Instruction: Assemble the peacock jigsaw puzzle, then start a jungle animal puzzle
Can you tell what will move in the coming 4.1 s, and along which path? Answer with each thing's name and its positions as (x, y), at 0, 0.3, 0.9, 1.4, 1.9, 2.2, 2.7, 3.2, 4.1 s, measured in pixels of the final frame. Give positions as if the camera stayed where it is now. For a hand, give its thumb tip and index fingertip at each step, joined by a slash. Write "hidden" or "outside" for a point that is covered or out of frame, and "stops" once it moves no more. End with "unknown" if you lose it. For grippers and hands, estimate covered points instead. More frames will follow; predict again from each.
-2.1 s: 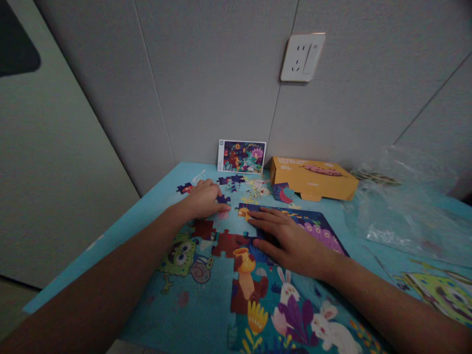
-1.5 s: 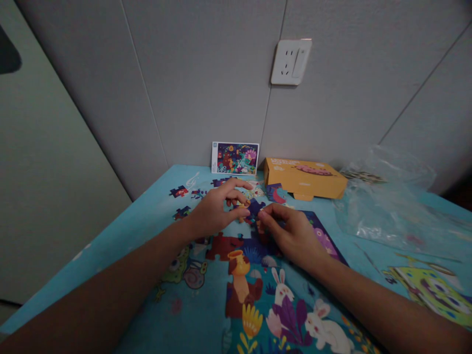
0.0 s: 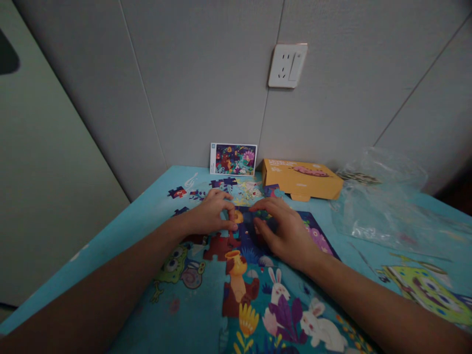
left hand: (236, 229)/(231, 224) (235, 229)/(237, 221) (236, 229)/(234, 225) (235, 226)/(232, 226) (236, 226)/(230, 225) (235, 224)/(235, 224) (236, 238)/(232, 225) (239, 238)/(234, 224) unknown
right hand: (258, 221)/(249, 215) (251, 237)/(238, 233) (258, 235)/(251, 230) (254, 244)/(243, 232) (253, 240)/(242, 226) (254, 238)/(243, 221) (253, 243)/(238, 221) (255, 244)/(237, 228) (255, 237)/(241, 229)

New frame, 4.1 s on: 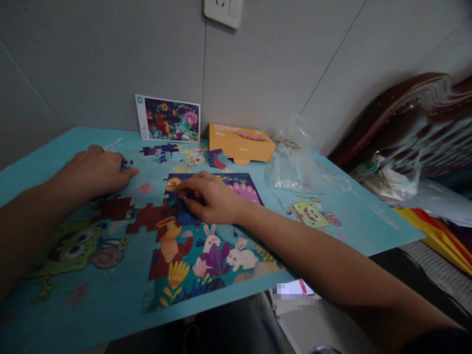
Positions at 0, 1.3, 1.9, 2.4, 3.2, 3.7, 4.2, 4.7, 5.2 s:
blue leaf-pattern puzzle piece: hidden (172, 171) (132, 159) (128, 165) stops
brown bear puzzle piece: (114, 207) (114, 207) (114, 207) (114, 207) (112, 201) (126, 246) (130, 251) stops
right hand: (190, 201)/(174, 195) (186, 181)/(194, 196) (190, 184)/(196, 199) (189, 187)/(194, 200) (187, 189)/(192, 202) (184, 191)/(190, 204) stops

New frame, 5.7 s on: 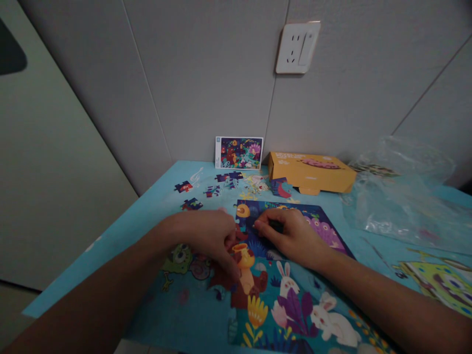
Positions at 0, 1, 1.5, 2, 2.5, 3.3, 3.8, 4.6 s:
teal and red puzzle piece: (280, 187) (280, 187) (280, 187) (280, 187) (280, 187) (280, 187) (278, 187) (271, 201)
left hand: (237, 276)/(212, 254) (212, 290)/(214, 260) (218, 291)/(222, 258) (227, 289)/(223, 259) (228, 287)/(222, 257) (237, 225)/(216, 222) (238, 196)/(232, 201) (239, 192)/(236, 202)
right hand: (257, 223)/(260, 235) (256, 224)/(260, 236) (256, 223)/(260, 236) (256, 224)/(260, 237) (256, 223)/(259, 235) (264, 213)/(266, 225) (283, 194)/(277, 192) (276, 201)/(276, 193)

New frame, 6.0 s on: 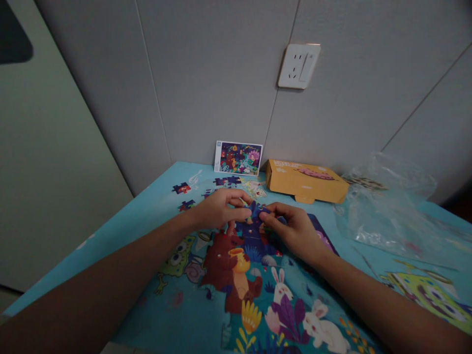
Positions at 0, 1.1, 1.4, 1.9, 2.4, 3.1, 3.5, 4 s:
teal and red puzzle piece: (258, 210) (269, 208) stops
dark multicolored puzzle piece: (187, 206) (212, 200) (224, 210) (226, 216) (226, 218) (226, 219) (225, 219) (222, 221)
left hand: (253, 215)/(253, 208) (216, 194)/(214, 191) (225, 218)/(225, 214) (226, 226)/(224, 223) (225, 226)/(232, 216) (230, 232)/(234, 225) (229, 231)/(233, 220) (235, 187)/(228, 175)
right hand: (261, 214)/(262, 223) (275, 208)/(276, 202) (273, 210)/(273, 205) (273, 211)/(271, 208) (273, 213)/(270, 209) stops

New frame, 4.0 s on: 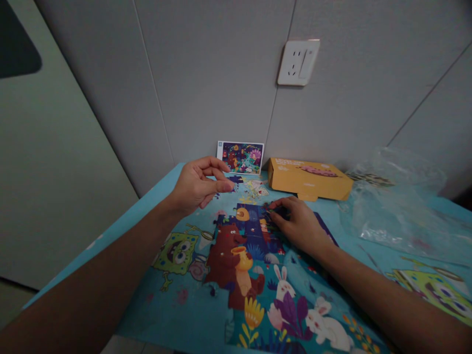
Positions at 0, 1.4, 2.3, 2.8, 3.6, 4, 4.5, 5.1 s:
blue leaf-pattern puzzle piece: hidden (213, 193) (213, 193) (213, 193) (213, 193) (214, 193) (228, 194) (221, 194)
red flower puzzle piece: hidden (217, 181) (256, 208) (260, 214) (206, 198) hidden hidden hidden
left hand: (234, 186)/(227, 174) (215, 182)/(211, 182) (257, 211)/(249, 210) (260, 223)/(255, 229) (202, 194)/(203, 192) (215, 194)/(209, 186) (227, 193)/(223, 190) (211, 188)/(216, 190)
right hand: (274, 213)/(269, 209) (270, 212)/(268, 211) (260, 220)/(266, 234) (261, 214)/(268, 226) (268, 211)/(267, 219) stops

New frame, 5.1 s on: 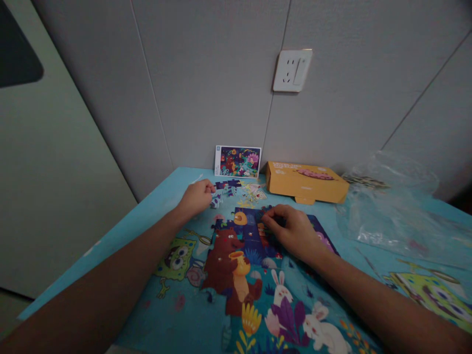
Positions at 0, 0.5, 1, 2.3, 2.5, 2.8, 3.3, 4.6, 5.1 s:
blue leaf-pattern puzzle piece: (219, 199) hidden hidden (255, 222) (255, 225) (232, 190) (228, 205) (227, 216) (226, 216)
left hand: (210, 193)/(214, 195) (231, 204)/(235, 198) (250, 226)/(257, 206) (251, 227)/(262, 208) (254, 233)/(264, 213) (233, 199)/(229, 190) (229, 209)/(228, 201) (229, 212)/(231, 216) (229, 212)/(231, 215)
right hand: (266, 217)/(266, 224) (268, 217)/(274, 205) (266, 221)/(259, 205) (263, 213)/(263, 203) (260, 217)/(263, 198) (266, 209)/(264, 197) (266, 212)/(262, 203) (279, 207)/(273, 206) (269, 221)/(268, 208)

